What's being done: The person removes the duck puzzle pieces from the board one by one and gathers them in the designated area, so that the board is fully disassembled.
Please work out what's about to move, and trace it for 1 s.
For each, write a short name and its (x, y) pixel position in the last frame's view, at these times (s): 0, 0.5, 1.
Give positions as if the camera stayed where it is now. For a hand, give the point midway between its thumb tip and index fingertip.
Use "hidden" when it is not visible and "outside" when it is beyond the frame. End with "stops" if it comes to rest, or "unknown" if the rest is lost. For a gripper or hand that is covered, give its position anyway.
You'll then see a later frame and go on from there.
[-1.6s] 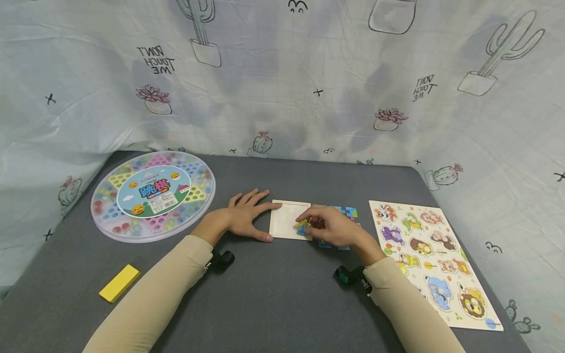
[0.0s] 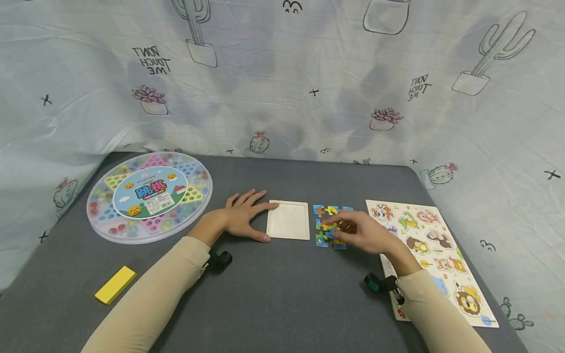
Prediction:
blue and green duck jigsaw piece: (330, 231) (343, 236) (354, 243)
right hand: (328, 233) (343, 236) (353, 243)

